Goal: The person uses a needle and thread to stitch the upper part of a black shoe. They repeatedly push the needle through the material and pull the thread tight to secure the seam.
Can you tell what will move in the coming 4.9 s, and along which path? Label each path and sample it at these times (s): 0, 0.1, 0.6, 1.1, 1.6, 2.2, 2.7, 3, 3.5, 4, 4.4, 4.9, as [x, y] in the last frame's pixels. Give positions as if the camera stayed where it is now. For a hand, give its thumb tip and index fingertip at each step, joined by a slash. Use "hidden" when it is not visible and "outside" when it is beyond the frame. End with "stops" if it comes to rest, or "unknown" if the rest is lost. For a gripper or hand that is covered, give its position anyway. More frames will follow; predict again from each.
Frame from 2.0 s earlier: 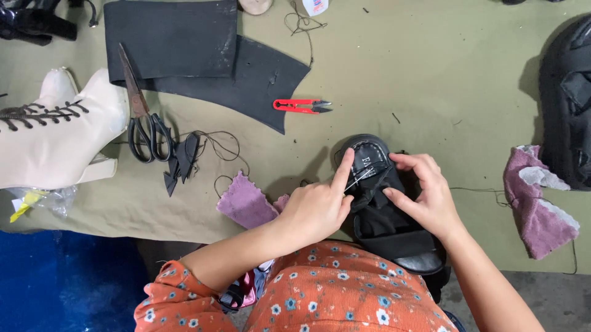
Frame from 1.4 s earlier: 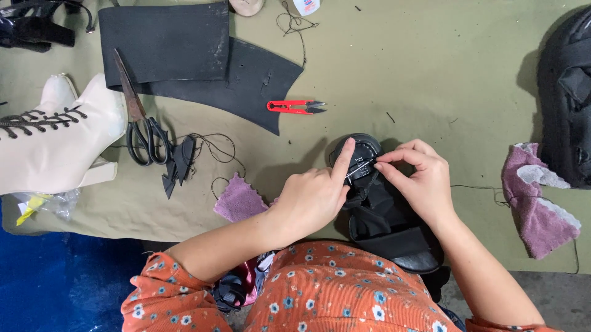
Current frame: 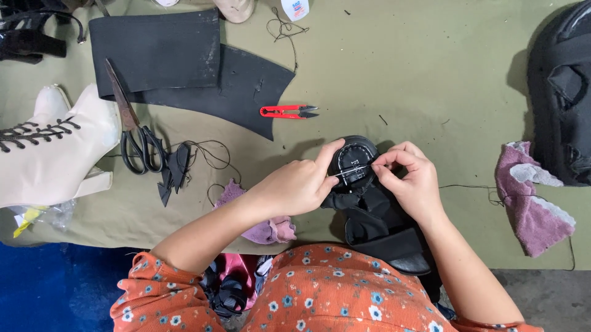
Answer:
black sandal: [379, 208] [378, 208] [378, 208] [379, 208] [377, 208] [384, 209] [385, 208] [386, 208] [388, 205] [393, 198] [393, 198] [398, 196]
wooden-handled stitching awl: [336, 175] [335, 174] [340, 169] [337, 171] [285, 156] [341, 153] [354, 167] [342, 168] [344, 158] [378, 123] [423, 114] [393, 124]
black stitching thread: [457, 185] [456, 185] [454, 185] [456, 185] [459, 185] [410, 179] [414, 181] [420, 181] [412, 168] [423, 162] [437, 156] [469, 167]
left hand: [332, 180]/[341, 143] [331, 180]/[340, 143] [333, 177]/[343, 140] [336, 178]/[349, 138] [292, 150]/[309, 106] [345, 160]/[349, 136] [348, 167]/[341, 167] [359, 172]/[352, 176] [357, 164]/[354, 170] [392, 137]/[390, 141] [442, 128]/[443, 138] [416, 134]/[417, 135]
right hand: [375, 168]/[375, 164] [375, 168]/[375, 163] [375, 167]/[376, 164] [377, 165]/[376, 162] [389, 160]/[385, 155] [408, 190]/[416, 176] [414, 189]/[421, 181] [419, 188]/[427, 182] [445, 174]/[442, 181] [468, 155]/[473, 153] [453, 160]/[456, 157] [414, 169]/[423, 188]

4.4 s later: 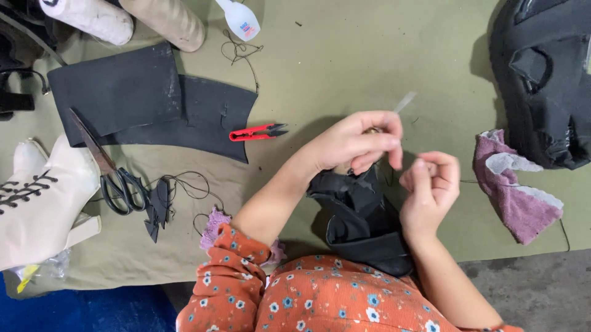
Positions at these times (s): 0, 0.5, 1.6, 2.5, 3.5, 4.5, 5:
black sandal: [366, 212] [370, 211] [366, 206] [364, 210] [367, 206] [357, 205] [358, 207]
wooden-handled stitching awl: [377, 129] [352, 139] [340, 155] [355, 158] [357, 163] [324, 161] [321, 162]
black stitching thread: [406, 161] [440, 168] [429, 179] [440, 164] [438, 182] [430, 168] [399, 167]
left hand: [397, 142]/[400, 151] [377, 146]/[379, 147] [358, 163]/[351, 169] [367, 163]/[358, 170] [366, 170]/[358, 174] [332, 165]/[330, 172] [332, 168]/[323, 174]
right hand: [423, 162]/[426, 159] [387, 175]/[398, 194] [498, 195]/[502, 214] [566, 158]/[559, 187] [559, 191]/[535, 181] [385, 145]/[379, 151] [405, 140]/[394, 132]

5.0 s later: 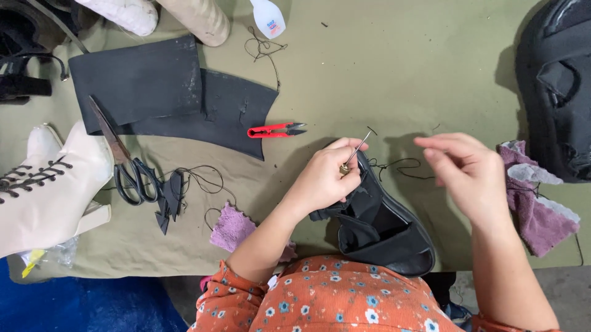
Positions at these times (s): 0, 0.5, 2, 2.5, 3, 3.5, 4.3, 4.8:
wooden-handled stitching awl: [345, 167] [346, 168] [344, 169] [342, 170] [351, 168] [357, 167] [364, 163] [345, 173]
black stitching thread: [421, 177] [459, 180] [465, 184] [462, 184] [464, 187] [463, 188] [471, 192] [426, 180]
left hand: [355, 173]/[346, 179] [355, 174]/[352, 180] [353, 176]/[350, 181] [352, 176]/[350, 182] [363, 167]/[359, 171] [364, 167]/[364, 170] [365, 172]/[361, 177] [356, 174]/[352, 182]
right hand: [429, 151]/[419, 142] [390, 182]/[382, 164] [391, 171]/[388, 166] [385, 164]/[384, 163] [384, 161]/[386, 164] [377, 174]/[380, 172] [387, 176]/[392, 175] [416, 168]/[418, 173]

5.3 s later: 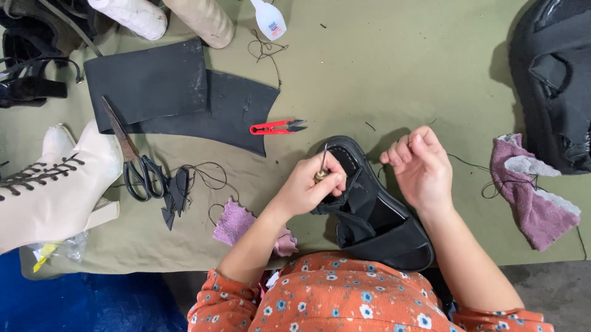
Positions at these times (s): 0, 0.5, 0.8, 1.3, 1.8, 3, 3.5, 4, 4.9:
black sandal: [373, 207] [374, 200] [373, 197] [371, 201] [371, 204] [370, 207] [368, 209] [361, 209] [366, 210]
wooden-handled stitching awl: [320, 174] [318, 173] [307, 163] [293, 156] [298, 152] [344, 175] [343, 175] [315, 188] [281, 184]
black stitching thread: [454, 157] [449, 156] [449, 155] [449, 156] [450, 157] [442, 160] stops
left hand: [341, 174]/[342, 180] [339, 180]/[336, 188] [329, 170]/[333, 176] [297, 155]/[294, 161] [302, 151]/[297, 153] [362, 188]/[342, 174] [342, 181]/[338, 182] [325, 190]/[334, 198] [298, 182]/[306, 183]
right hand: [418, 136]/[414, 146] [409, 157]/[407, 164] [410, 157]/[408, 165] [407, 158]/[408, 163] [406, 157]/[408, 161] [371, 211]/[357, 208] [379, 217]/[373, 227] [373, 232]/[367, 247] [383, 223]/[377, 232]

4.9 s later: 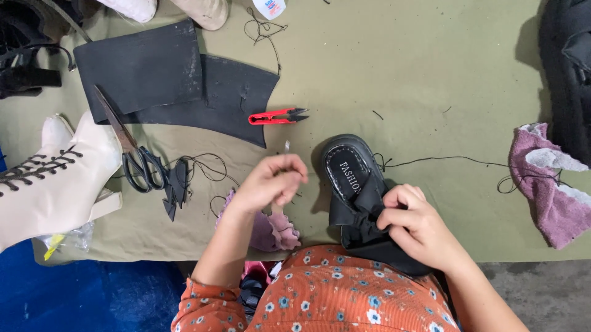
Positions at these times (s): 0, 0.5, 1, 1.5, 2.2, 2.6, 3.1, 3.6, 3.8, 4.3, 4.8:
black sandal: [371, 207] [375, 202] [375, 200] [375, 197] [374, 195] [374, 195] [373, 197] [371, 198] stops
wooden-handled stitching awl: [281, 180] [317, 176] [334, 188] [340, 184] [339, 182] [343, 181] [346, 183] [346, 183] [339, 187] [344, 186] [350, 185]
left hand: [299, 177]/[307, 179] [327, 182]/[333, 141] [337, 198]/[348, 171] [335, 193]/[352, 168] [331, 188]/[353, 168] [333, 189]/[352, 167] [314, 206]/[350, 169] [310, 213]/[346, 169] [328, 206]/[339, 166] [339, 203]/[344, 168] [323, 207]/[347, 171]
right hand: [389, 221]/[382, 230] [375, 214]/[379, 196] [374, 216]/[372, 193] [376, 214]/[375, 193] [376, 216]/[375, 193] [376, 216]/[375, 193] [374, 216]/[374, 195] [366, 217]/[369, 189] stops

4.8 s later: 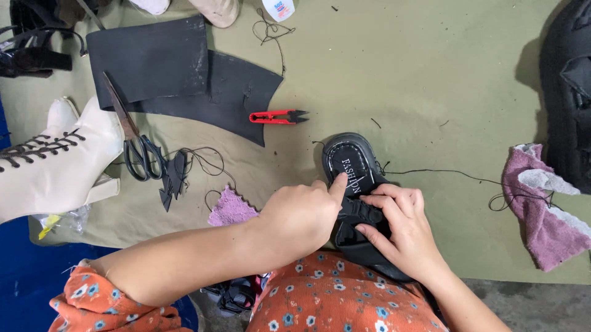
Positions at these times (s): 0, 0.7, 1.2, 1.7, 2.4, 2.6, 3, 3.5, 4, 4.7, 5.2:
black sandal: [364, 207] [365, 208] [364, 202] [361, 197] [362, 190] [364, 187] stops
wooden-handled stitching awl: [344, 190] [346, 189] [347, 188] [349, 183] [356, 177] [359, 176] [361, 174] [368, 169] [363, 171] [370, 167] [370, 167]
left hand: [316, 209]/[343, 175] [324, 205]/[332, 199] [338, 201]/[331, 197] [346, 194]/[335, 198] [336, 200]/[339, 198] [324, 204]/[339, 186] [327, 197]/[342, 197] [339, 193]/[348, 190] [329, 188]/[341, 185] [357, 184]/[351, 184] [364, 179]/[352, 184]
right hand: [359, 226]/[365, 199] [362, 225]/[361, 204] [367, 224]/[362, 210] [370, 218]/[363, 210] [377, 218]/[368, 208] [380, 219]/[371, 208] stops

